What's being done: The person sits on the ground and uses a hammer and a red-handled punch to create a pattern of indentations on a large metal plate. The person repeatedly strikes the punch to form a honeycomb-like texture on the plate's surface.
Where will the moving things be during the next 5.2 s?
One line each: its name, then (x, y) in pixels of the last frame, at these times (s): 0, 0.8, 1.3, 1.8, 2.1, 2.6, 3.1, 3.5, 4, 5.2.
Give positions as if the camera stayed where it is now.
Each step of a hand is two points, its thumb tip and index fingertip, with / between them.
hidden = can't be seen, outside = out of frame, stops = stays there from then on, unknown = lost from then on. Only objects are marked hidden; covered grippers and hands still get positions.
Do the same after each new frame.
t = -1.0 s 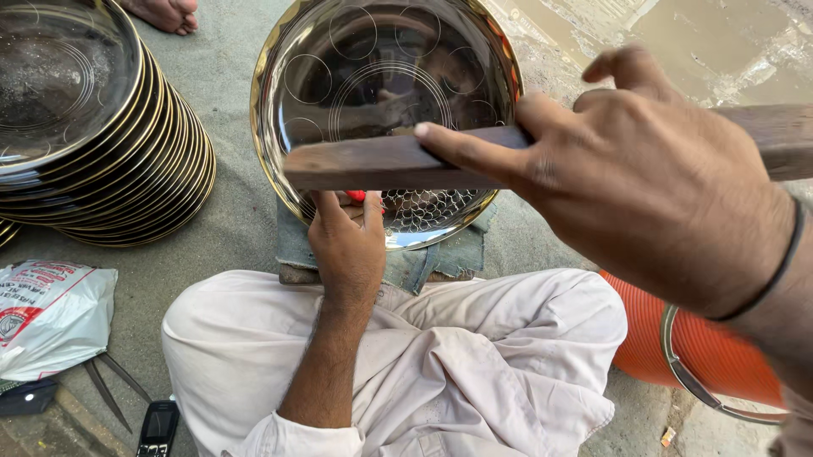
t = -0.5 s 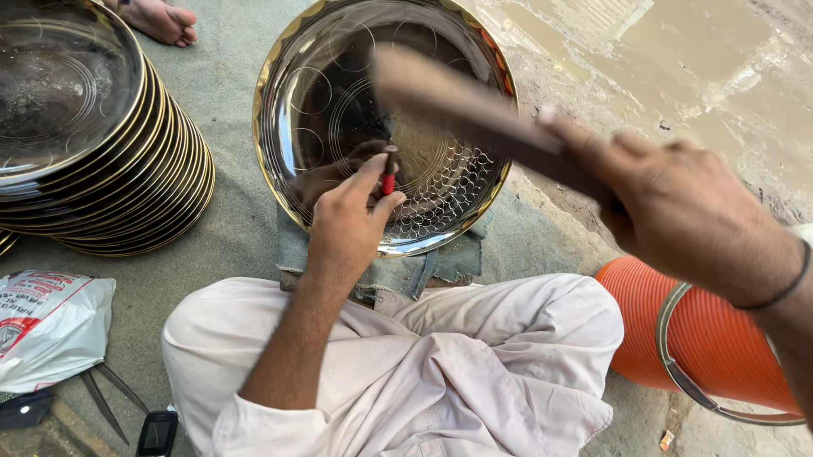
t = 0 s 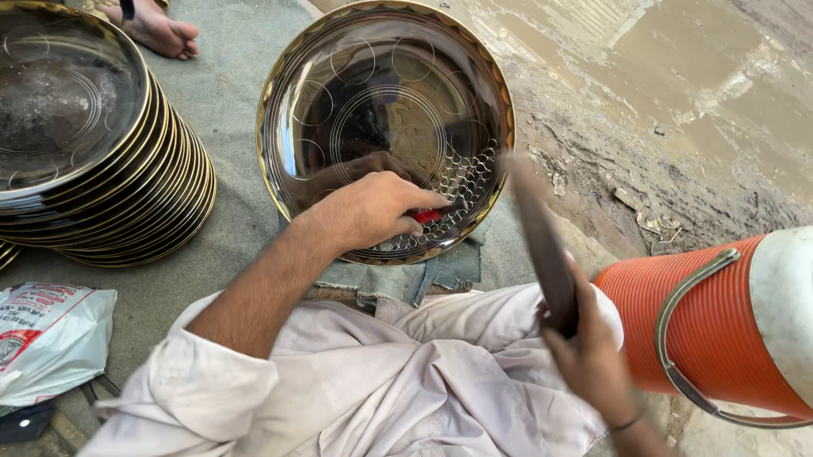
dark wooden striking stick: (546, 260) (558, 313) (505, 200) (420, 120) (541, 171) (479, 163) (614, 167) (501, 127) (524, 247) (461, 133)
red-handled metal punch: (429, 215) (419, 219) (390, 187) (337, 199) (333, 210) (353, 202) (364, 174) (367, 176) (414, 194) (353, 178)
left hand: (418, 233)/(447, 201) (408, 230)/(445, 209) (394, 203)/(398, 156) (362, 202)/(333, 187) (352, 208)/(320, 197) (377, 208)/(349, 186) (379, 191)/(363, 150) (380, 188)/(360, 146) (406, 213)/(430, 177) (369, 192)/(346, 159)
right hand: (544, 329)/(568, 264) (513, 353)/(561, 303) (547, 253)/(546, 178) (491, 147)/(406, 91) (523, 188)/(433, 149) (523, 193)/(462, 115) (477, 244)/(495, 196) (526, 216)/(539, 142) (515, 314)/(541, 254) (528, 205)/(483, 130)

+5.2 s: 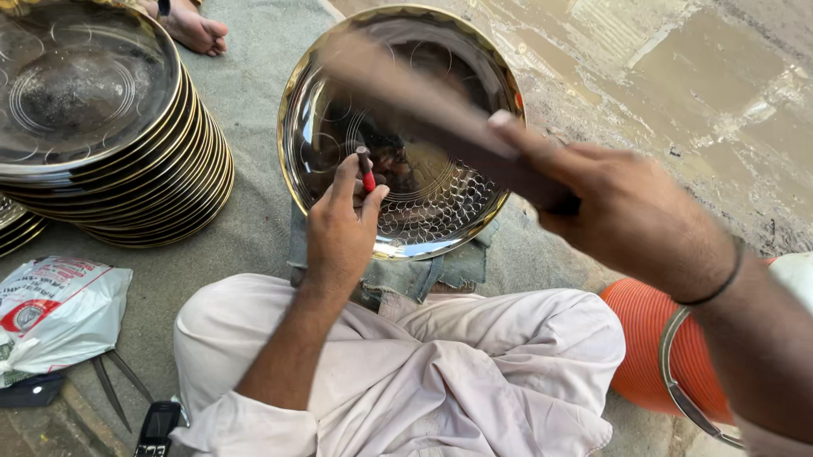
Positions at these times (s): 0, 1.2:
dark wooden striking stick: (476, 137) (551, 298)
red-handled metal punch: (368, 176) (412, 180)
left hand: (383, 191)/(363, 158) (409, 202)/(422, 167)
right hand: (538, 212)/(499, 135) (523, 345)/(562, 286)

